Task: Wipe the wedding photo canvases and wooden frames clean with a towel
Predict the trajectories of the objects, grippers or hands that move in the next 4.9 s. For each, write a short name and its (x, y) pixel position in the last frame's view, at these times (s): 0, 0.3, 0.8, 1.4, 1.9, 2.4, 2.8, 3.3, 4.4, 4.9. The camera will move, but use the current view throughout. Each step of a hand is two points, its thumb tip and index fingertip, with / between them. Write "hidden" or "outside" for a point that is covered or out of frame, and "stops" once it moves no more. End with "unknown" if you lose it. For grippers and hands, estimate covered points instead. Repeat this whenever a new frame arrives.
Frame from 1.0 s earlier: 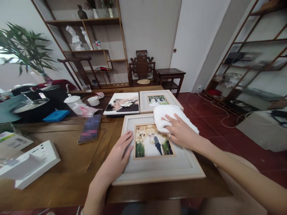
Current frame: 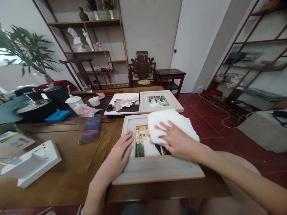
white fluffy towel: (171, 127) (176, 161) (170, 118) (174, 149) (166, 116) (165, 150) (162, 116) (165, 154) (160, 144) (155, 124)
right hand: (162, 144)/(157, 142) (169, 197)/(160, 186) (162, 132)/(157, 128) (163, 177)/(156, 166) (156, 130)/(152, 125) (157, 177)/(149, 167) (153, 129)/(149, 126) (154, 182)/(150, 176) (153, 166)/(146, 160) (149, 140)/(142, 137)

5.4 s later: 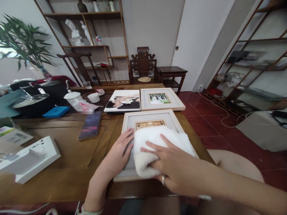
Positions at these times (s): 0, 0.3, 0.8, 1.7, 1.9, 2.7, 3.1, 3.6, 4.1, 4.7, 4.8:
white fluffy towel: (161, 150) (162, 120) (154, 151) (183, 124) (179, 117) (173, 110) (146, 115) (167, 161) (156, 113) (177, 114) (179, 114)
left hand: (133, 143)/(137, 134) (134, 143)/(137, 131) (129, 139)/(130, 126) (134, 143)/(136, 134) stops
right hand: (156, 176)/(148, 169) (152, 132)/(145, 127) (143, 184)/(139, 175) (179, 139)/(171, 136) (174, 130)/(167, 127) (173, 118)/(168, 118) (143, 128)/(136, 126) (168, 185)/(159, 187) (155, 126)/(143, 123) (179, 125)/(167, 127) (183, 126)/(171, 128)

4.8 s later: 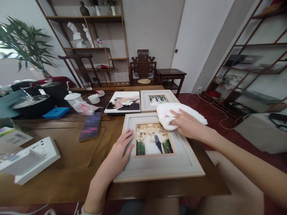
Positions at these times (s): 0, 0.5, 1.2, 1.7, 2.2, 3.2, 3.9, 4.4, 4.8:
white fluffy towel: (178, 116) (184, 131) (181, 144) (171, 119) (176, 156) (165, 162) (160, 126) (161, 144) (159, 120)
right hand: (183, 127)/(170, 129) (204, 142)/(186, 146) (177, 167)/(173, 166) (163, 132)/(157, 125) (170, 178)/(163, 176) (167, 193)/(154, 188) (155, 143)/(147, 142) (158, 167)/(146, 160) (153, 135)/(145, 132)

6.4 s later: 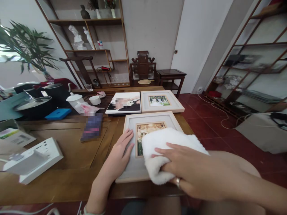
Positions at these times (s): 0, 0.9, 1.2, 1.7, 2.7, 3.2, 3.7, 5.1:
white fluffy towel: (171, 152) (181, 148) (179, 138) (175, 125) (173, 127) (180, 148) (175, 120) (173, 150)
right hand: (171, 178)/(164, 179) (176, 173)/(168, 166) (176, 158)/(164, 151) (168, 141)/(161, 137) (168, 143)/(161, 140) (174, 167)/(166, 160) (167, 135)/(160, 132) (166, 175)/(156, 166)

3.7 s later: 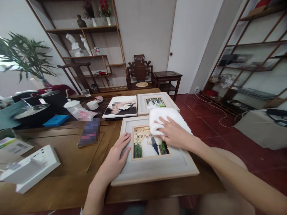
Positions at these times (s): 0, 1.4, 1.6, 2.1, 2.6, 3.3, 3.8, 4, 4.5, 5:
white fluffy towel: (169, 122) (167, 152) (165, 126) (168, 159) (159, 122) (161, 143) (158, 135) (160, 169) (160, 123) (158, 163)
right hand: (161, 137)/(155, 134) (160, 176)/(151, 168) (156, 140)/(150, 134) (162, 187)/(152, 178) (151, 135)/(145, 128) (154, 161)/(144, 152) (153, 153)/(143, 149) (156, 201)/(146, 192) (155, 136)/(146, 130) (154, 193)/(143, 185)

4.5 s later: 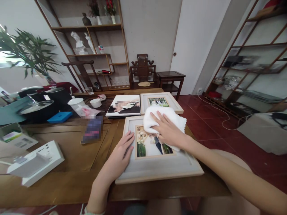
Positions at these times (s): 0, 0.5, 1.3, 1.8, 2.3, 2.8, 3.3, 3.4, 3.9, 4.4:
white fluffy towel: (165, 122) (163, 163) (148, 134) (178, 151) (176, 125) (149, 123) (156, 149) (156, 138) (147, 121) (173, 120)
left hand: (134, 145)/(137, 136) (132, 145)/(137, 136) (129, 142)/(127, 127) (133, 144)/(134, 134) (135, 146)/(137, 138) (131, 144)/(136, 140) (129, 143)/(132, 133) (129, 143)/(132, 133) (132, 145)/(137, 144) (131, 145)/(136, 142)
right hand: (158, 135)/(150, 130) (159, 193)/(148, 185) (141, 151)/(134, 147) (181, 176)/(167, 174) (174, 141)/(163, 137) (145, 139)/(138, 135) (156, 172)/(142, 166) (154, 158)/(142, 151) (146, 134)/(137, 132) (174, 134)/(164, 135)

